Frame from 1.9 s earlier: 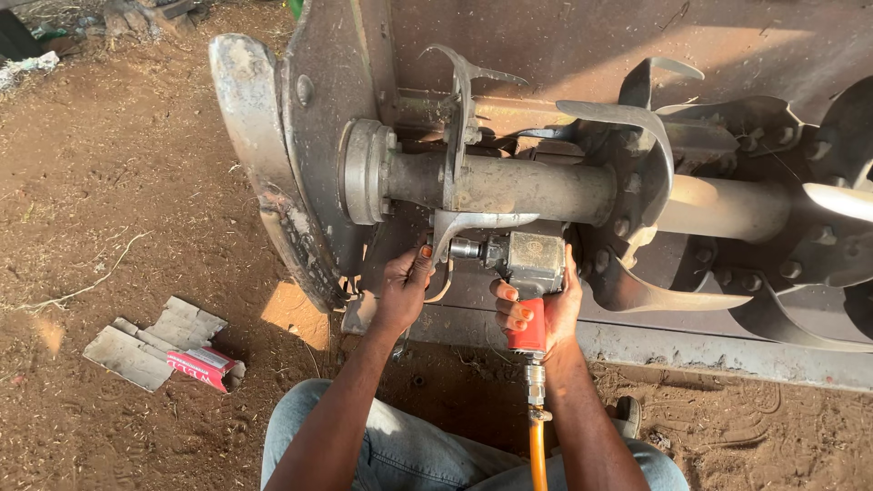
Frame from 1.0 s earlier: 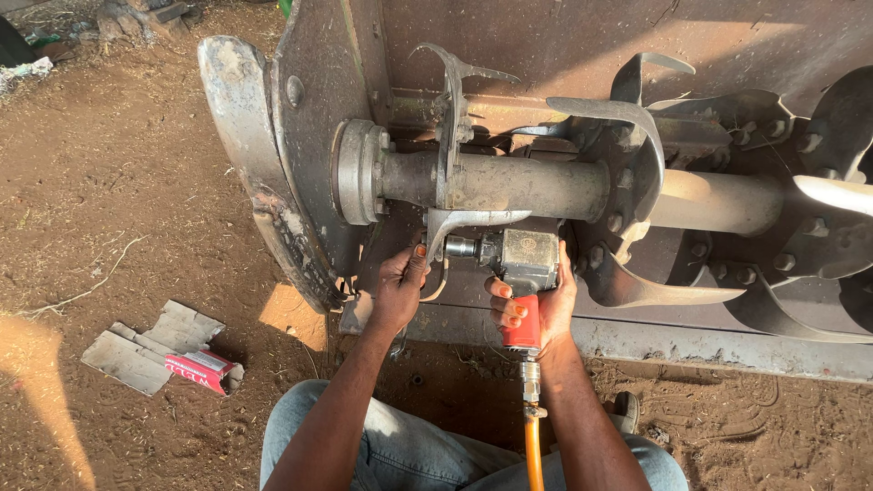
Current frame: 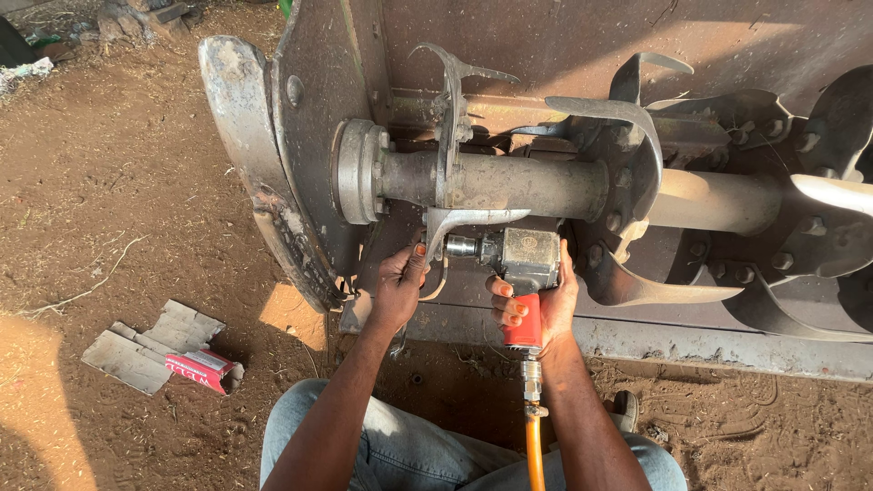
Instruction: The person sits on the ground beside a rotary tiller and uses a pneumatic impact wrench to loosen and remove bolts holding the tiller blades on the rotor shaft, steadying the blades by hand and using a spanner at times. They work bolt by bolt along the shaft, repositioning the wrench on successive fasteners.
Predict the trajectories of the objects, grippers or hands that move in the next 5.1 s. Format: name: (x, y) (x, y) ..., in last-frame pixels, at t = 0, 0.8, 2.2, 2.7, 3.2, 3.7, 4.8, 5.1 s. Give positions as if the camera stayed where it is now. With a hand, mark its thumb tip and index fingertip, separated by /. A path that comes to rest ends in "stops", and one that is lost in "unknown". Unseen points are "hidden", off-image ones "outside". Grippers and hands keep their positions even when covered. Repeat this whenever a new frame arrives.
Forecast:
pneumatic impact wrench with red grip and orange hose: (525, 274) (476, 271) (488, 279) (488, 276) (493, 274) (483, 279) (475, 271) (476, 267)
steel ring spanner: (409, 297) (384, 285) (408, 304) (401, 310) (396, 304) (380, 275) (387, 312) (391, 312)
left hand: (422, 252)/(436, 256) (394, 242)/(401, 240) (420, 268)/(425, 276) (418, 264)/(423, 270) (412, 259)/(421, 255) (396, 247)/(393, 233) (405, 257)/(405, 265) (400, 254)/(406, 259)
right hand: (569, 241)/(509, 252) (499, 239)/(458, 254) (523, 258)/(474, 272) (519, 253)/(474, 264) (526, 250)/(478, 261) (498, 251)/(465, 270) (509, 255)/(463, 255) (508, 244)/(460, 252)

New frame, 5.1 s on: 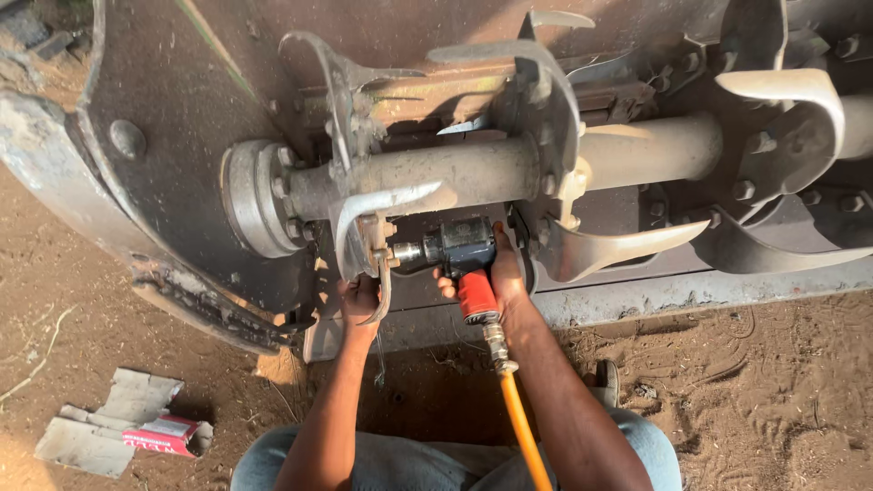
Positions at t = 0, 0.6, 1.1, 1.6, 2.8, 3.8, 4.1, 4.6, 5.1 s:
pneumatic impact wrench with red grip and orange hose: (468, 258) (453, 250) (448, 255) (446, 243) (435, 242) (441, 251) (434, 253) (437, 223) (417, 202)
steel ring spanner: (377, 336) (366, 306) (364, 305) (361, 303) (354, 311) (340, 316) (332, 328) (310, 253) (315, 251)
left hand: (371, 261)/(379, 266) (374, 262)/(374, 260) (373, 258)/(372, 245) (371, 256)/(374, 257) (366, 258)/(371, 253) (336, 244)/(343, 232) (329, 256)/(336, 256) (302, 202)/(295, 173) (310, 201)/(322, 183)
right hand: (502, 220)/(444, 242) (464, 227)/(455, 243) (451, 231)/(453, 235) (434, 235)/(441, 225) (418, 264)/(466, 233) (425, 277)/(455, 238) (425, 280)/(458, 232) (422, 241)/(454, 208) (406, 221)/(437, 175)

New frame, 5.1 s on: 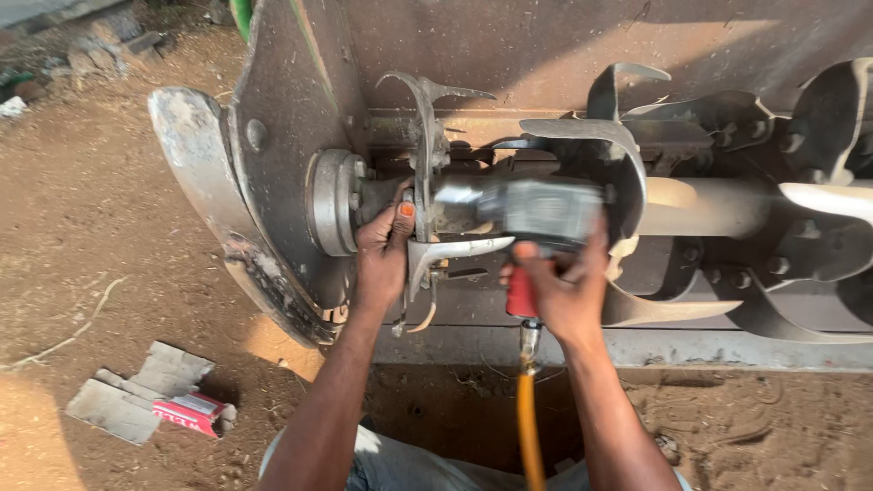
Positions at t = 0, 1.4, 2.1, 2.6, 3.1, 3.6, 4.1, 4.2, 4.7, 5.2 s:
pneumatic impact wrench with red grip and orange hose: (539, 229) (527, 234) (535, 256) (541, 261) (518, 196) (525, 194) (535, 199) (538, 199) (539, 197) (534, 258)
steel ring spanner: (404, 266) (403, 264) (376, 264) (393, 247) (396, 240) (397, 239) (391, 236) (389, 236) (395, 240) (396, 234)
left hand: (411, 212)/(420, 194) (414, 231)/(415, 186) (386, 206)/(389, 180) (405, 165)/(412, 171) (406, 171)/(414, 188) (408, 171)/(414, 191) (400, 172)/(400, 149) (398, 172)/(401, 149) (415, 168)/(426, 164) (412, 130)/(423, 139)
right hand: (527, 248)/(565, 203) (583, 195)/(511, 224) (582, 211)/(509, 229) (577, 225)/(528, 235) (570, 165)/(501, 164) (579, 157)/(513, 163) (593, 167)/(517, 166) (594, 165)/(519, 163) (590, 165)/(518, 167) (559, 210)/(513, 238)

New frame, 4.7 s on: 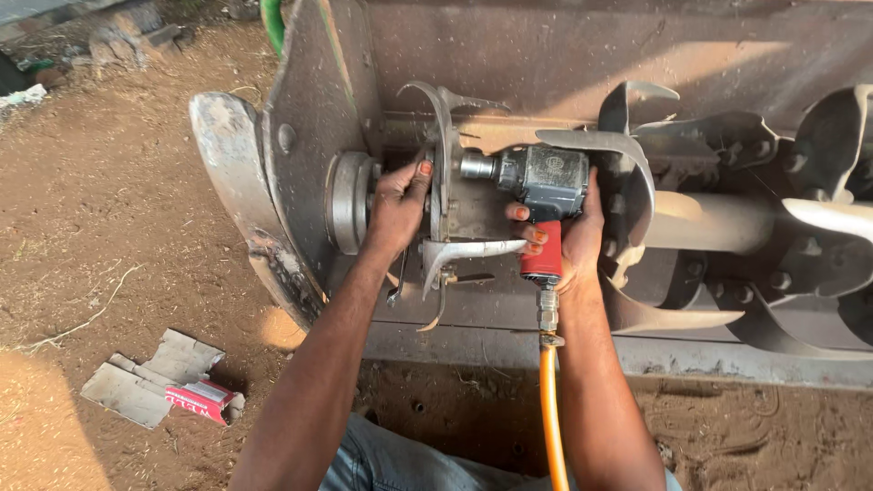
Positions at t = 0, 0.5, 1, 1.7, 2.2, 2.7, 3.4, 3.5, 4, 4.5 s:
pneumatic impact wrench with red grip and orange hose: (547, 198) (540, 254) (554, 229) (537, 157) (535, 161) (534, 164) (527, 165) (525, 164) (541, 175) (563, 225)
steel ring spanner: (408, 235) (409, 229) (409, 229) (413, 227) (413, 229) (408, 238) (405, 235) (403, 237) (404, 232) (376, 246)
left hand: (430, 166)/(440, 163) (429, 130)/(438, 139) (427, 129)/(441, 153) (434, 127)/(446, 126) (432, 131)/(447, 129) (428, 138)/(441, 143) (423, 137)/(440, 135) (423, 137)/(440, 139) (422, 135)/(440, 150) (397, 151)/(385, 159)
right hand: (596, 169)/(528, 169) (566, 210)/(521, 235) (615, 194)/(531, 215) (580, 131)/(519, 142) (580, 145)/(517, 148) (577, 143)/(509, 145) (576, 148)/(510, 152) (575, 150)/(509, 153) (590, 154)/(521, 150) (602, 183)/(534, 211)

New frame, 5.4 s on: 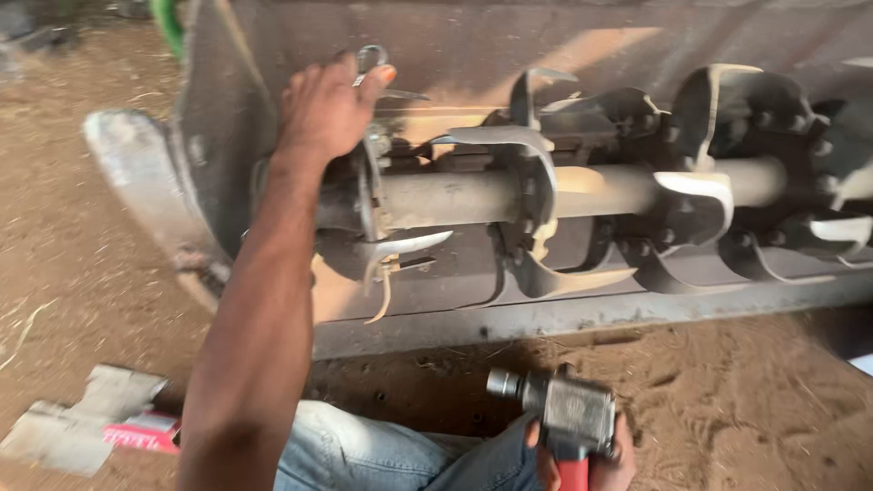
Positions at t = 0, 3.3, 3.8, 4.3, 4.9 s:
pneumatic impact wrench with red grip and orange hose: (570, 420) hidden hidden (455, 434) (425, 430)
steel ring spanner: (348, 98) hidden hidden (300, 109) (311, 108)
right hand: (620, 417)/(562, 387) (569, 393)/(560, 388) outside (635, 262)/(610, 257) (399, 424)/(437, 400)

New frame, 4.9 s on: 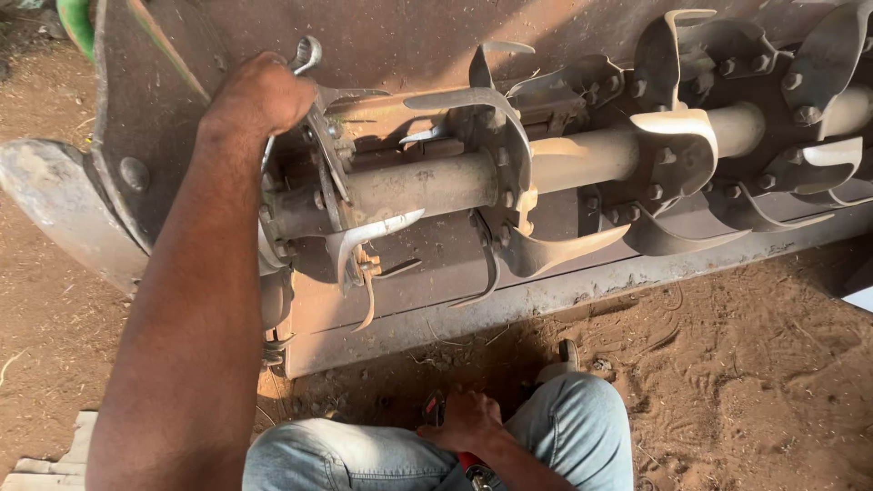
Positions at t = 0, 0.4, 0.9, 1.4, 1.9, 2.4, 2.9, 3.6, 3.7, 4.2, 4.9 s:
pneumatic impact wrench with red grip and orange hose: (450, 436) (460, 426) (481, 392) (548, 369) (648, 310) (623, 282) (612, 296) (607, 282) (608, 277) (591, 267) (586, 269)
steel ring spanner: (280, 116) (283, 120) (282, 126) (253, 117) (440, 351) hidden hidden (476, 336) (476, 328) (475, 310) (475, 312)
left hand: (291, 103)/(277, 74) (330, 119)/(287, 88) (323, 117)/(287, 92) (283, 107)/(297, 96) (447, 340)/(439, 324) unknown
right hand: (422, 432)/(456, 401) (440, 420)/(470, 410) (510, 359)/(466, 390) (580, 343)/(519, 362) (689, 303)/(618, 295) (639, 269)/(569, 275) (633, 278)/(564, 280) (647, 268)/(575, 272) (648, 269)/(578, 267) (628, 262)/(569, 277) (633, 273)/(579, 281)

